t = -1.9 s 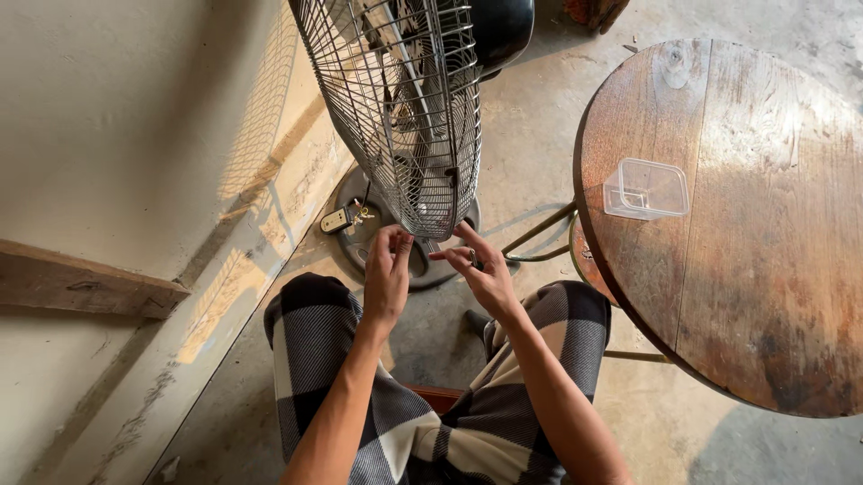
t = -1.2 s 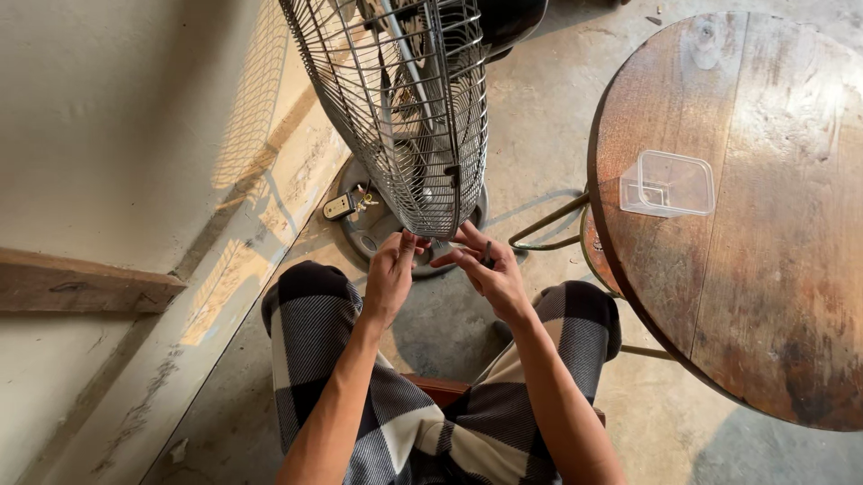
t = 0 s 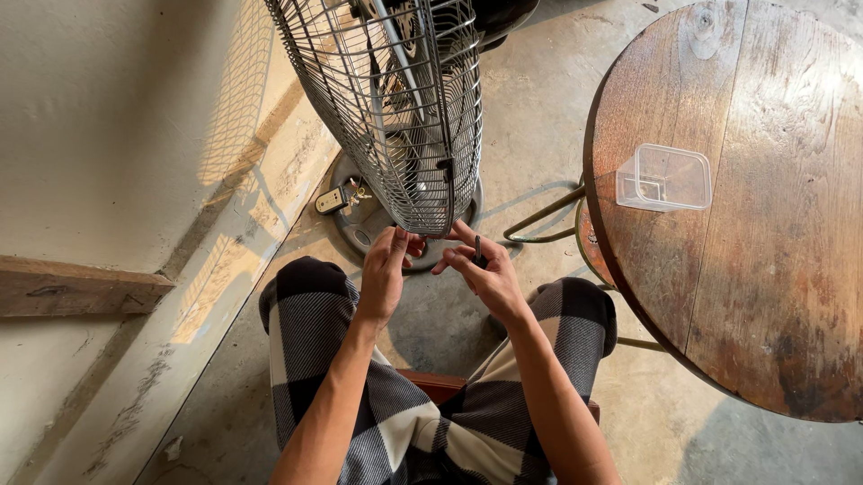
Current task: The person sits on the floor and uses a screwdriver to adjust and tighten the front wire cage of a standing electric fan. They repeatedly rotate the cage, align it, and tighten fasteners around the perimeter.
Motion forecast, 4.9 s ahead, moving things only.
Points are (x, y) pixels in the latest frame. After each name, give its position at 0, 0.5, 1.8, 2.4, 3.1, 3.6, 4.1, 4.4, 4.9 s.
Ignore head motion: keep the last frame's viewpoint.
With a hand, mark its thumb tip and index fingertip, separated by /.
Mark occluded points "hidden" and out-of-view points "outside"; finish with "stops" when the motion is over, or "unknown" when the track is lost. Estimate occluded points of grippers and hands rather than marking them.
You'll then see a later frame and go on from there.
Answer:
left hand: (397, 229)/(423, 242) (391, 228)/(418, 239) (393, 226)/(420, 235) (399, 238)/(419, 235) (416, 236)/(415, 239) (390, 233)/(388, 227) (396, 227)/(404, 232) (401, 227)/(411, 233) (410, 231)/(410, 229)
right hand: (448, 253)/(448, 218) (445, 251)/(448, 215) (443, 246)/(444, 213) (450, 249)/(455, 211) (447, 252)/(454, 212) (447, 253)/(455, 216) (449, 250)/(450, 218) (452, 239)/(442, 221) (459, 235)/(444, 214)

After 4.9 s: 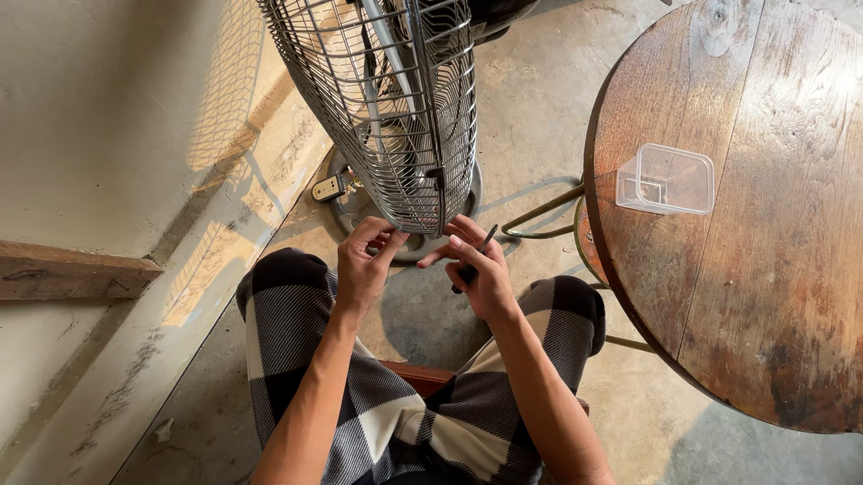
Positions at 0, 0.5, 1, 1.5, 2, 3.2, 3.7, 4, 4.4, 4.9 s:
standing fan with wire cage: (388, 86) (382, 74) (380, 40) outside outside outside outside outside outside outside
black-handled screwdriver: (475, 261) (484, 257) (532, 223) (518, 125) (521, 144) (529, 52) (527, 161) (522, 218) (504, 277) (496, 292)
left hand: (406, 232)/(406, 230) (375, 232)/(381, 235) (330, 204)/(319, 176) (365, 84)/outside (411, 113)/outside outside outside outside outside outside
right hand: (456, 238)/(442, 215) (453, 245)/(450, 211) (504, 194)/(498, 167) (485, 47)/outside (499, 78)/(487, 13) outside (485, 99)/(483, 13) (484, 161)/(477, 96) (457, 227)/(477, 169) (452, 243)/(480, 194)

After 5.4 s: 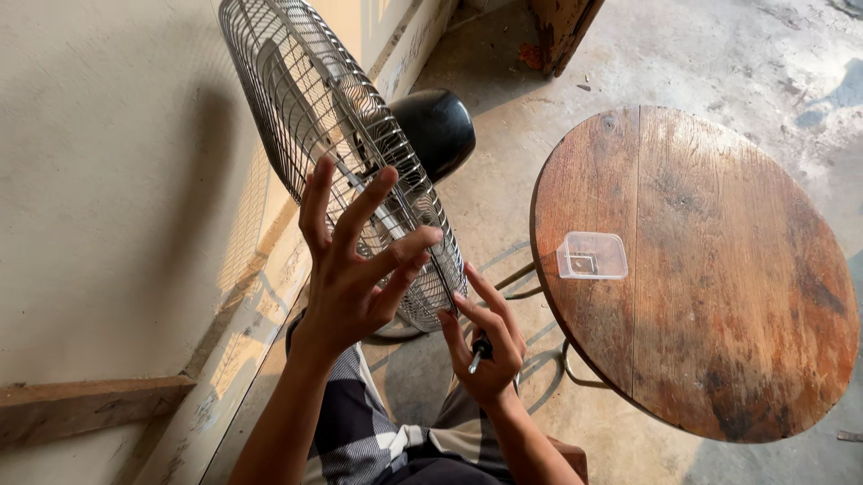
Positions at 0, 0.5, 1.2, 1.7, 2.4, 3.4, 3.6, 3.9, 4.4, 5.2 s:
black-handled screwdriver: (480, 350) (483, 354) (490, 353) (495, 340) (499, 331) (509, 336) (529, 297) (494, 232) (483, 253) (484, 280)
left hand: (424, 250)/(434, 238) (416, 261)/(443, 257) (419, 277)/(456, 271) (420, 280)/(441, 274) (416, 273)/(447, 273) (437, 283)/(447, 277) (409, 275)/(406, 252) (404, 251)/(365, 194) (404, 257)/(364, 200) (406, 270)/(379, 221)
right hand: (444, 311)/(460, 294) (443, 318)/(456, 304) (452, 322)/(456, 307) (457, 318)/(460, 310) (459, 305)/(466, 290) (479, 301)/(475, 288) (501, 258)/(492, 248) (464, 196)/(452, 173) (448, 216)/(447, 189) (442, 247)/(451, 218)

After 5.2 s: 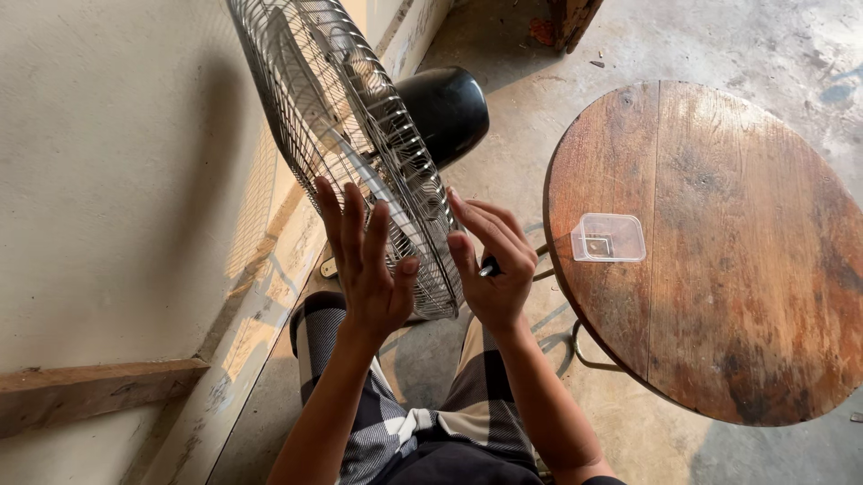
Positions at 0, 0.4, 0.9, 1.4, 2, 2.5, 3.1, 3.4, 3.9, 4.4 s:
standing fan with wire cage: (357, 141) (359, 147) (364, 153) (368, 162) (376, 170) stops
black-handled screwdriver: (489, 267) (490, 287) (489, 301) (479, 308) (442, 312) (436, 324) (436, 321) (435, 320) (438, 320) (448, 302)
left hand: (408, 256)/(379, 204) (405, 288)/(366, 237) (414, 305)/(374, 258) (420, 310)/(374, 273) (405, 297)/(391, 289) (412, 293)/(410, 291) (413, 294)/(418, 295) (414, 296)/(416, 290) (421, 298)/(417, 293) (417, 289)/(413, 279)
right hand: (445, 231)/(455, 202) (461, 266)/(463, 228) (459, 286)/(468, 244) (454, 295)/(462, 260) (423, 307)/(429, 291) (418, 314)/(417, 297) (421, 314)/(417, 296) (422, 315)/(418, 293) (423, 312)/(422, 295) (435, 291)/(441, 266)

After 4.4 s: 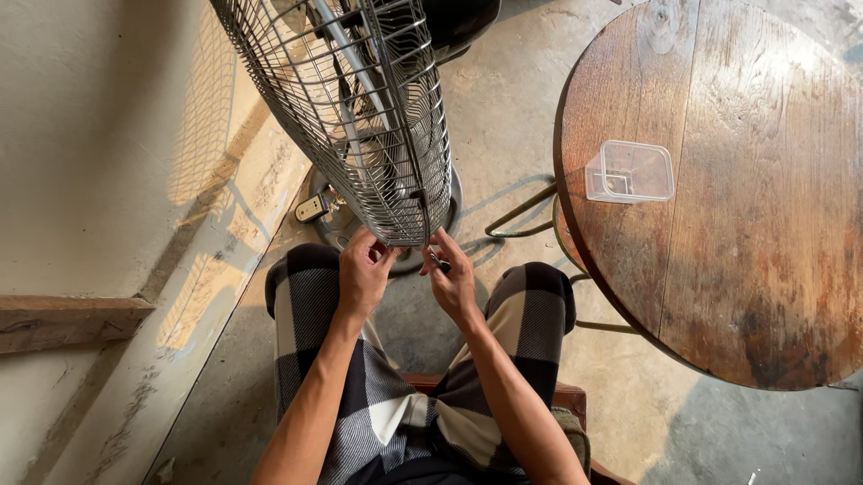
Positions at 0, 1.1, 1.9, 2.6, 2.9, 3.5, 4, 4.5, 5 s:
standing fan with wire cage: (361, 97) (351, 106) (355, 97) (364, 100) (364, 97) (329, 34) (315, 10) (316, 1) outside
black-handled screwdriver: (441, 263) (428, 259) (439, 266) (437, 272) (450, 273) (509, 289) (486, 285) (472, 287) (476, 274)
left hand: (405, 243)/(400, 232) (399, 238)/(392, 225) (405, 250)/(392, 249) (400, 253)/(391, 253) (392, 251)/(387, 253) (424, 259)/(409, 230) (398, 230)/(395, 204) (416, 210)/(415, 184) (409, 200)/(430, 179)
right hand: (426, 250)/(435, 221) (411, 249)/(405, 240) (424, 255)/(421, 251) (420, 260)/(416, 259) (431, 260)/(426, 256) (476, 244)/(471, 222) (437, 245)/(451, 214) (426, 239)/(432, 215) (430, 234)/(436, 212)

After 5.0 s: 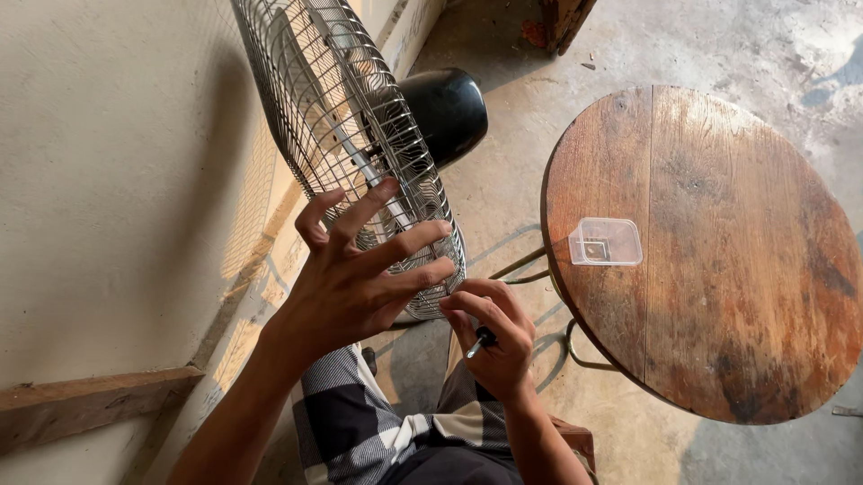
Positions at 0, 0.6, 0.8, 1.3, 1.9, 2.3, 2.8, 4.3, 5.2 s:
standing fan with wire cage: (361, 145) (367, 144) (365, 144) (357, 140) (369, 148) (387, 166) (400, 157) (437, 167) (484, 162)
black-handled screwdriver: (483, 339) (496, 328) (499, 321) (486, 339) (443, 395) (467, 370) (492, 344) (509, 285) (500, 295)
left hand: (428, 283)/(444, 272) (429, 276)/(448, 271) (425, 273)/(448, 274) (432, 284)/(443, 263) (357, 163)/(366, 105) (415, 220)/(404, 144) (345, 132)/(312, 49) (346, 219)/(300, 140) (412, 292)/(402, 238)
right hand: (446, 308)/(450, 296) (450, 304)/(463, 277) (452, 304)/(464, 278) (439, 313)/(456, 283) (402, 340)/(407, 321) (434, 320)/(452, 284) (463, 298)/(481, 268) (490, 253)/(521, 209) (476, 260)/(512, 214)

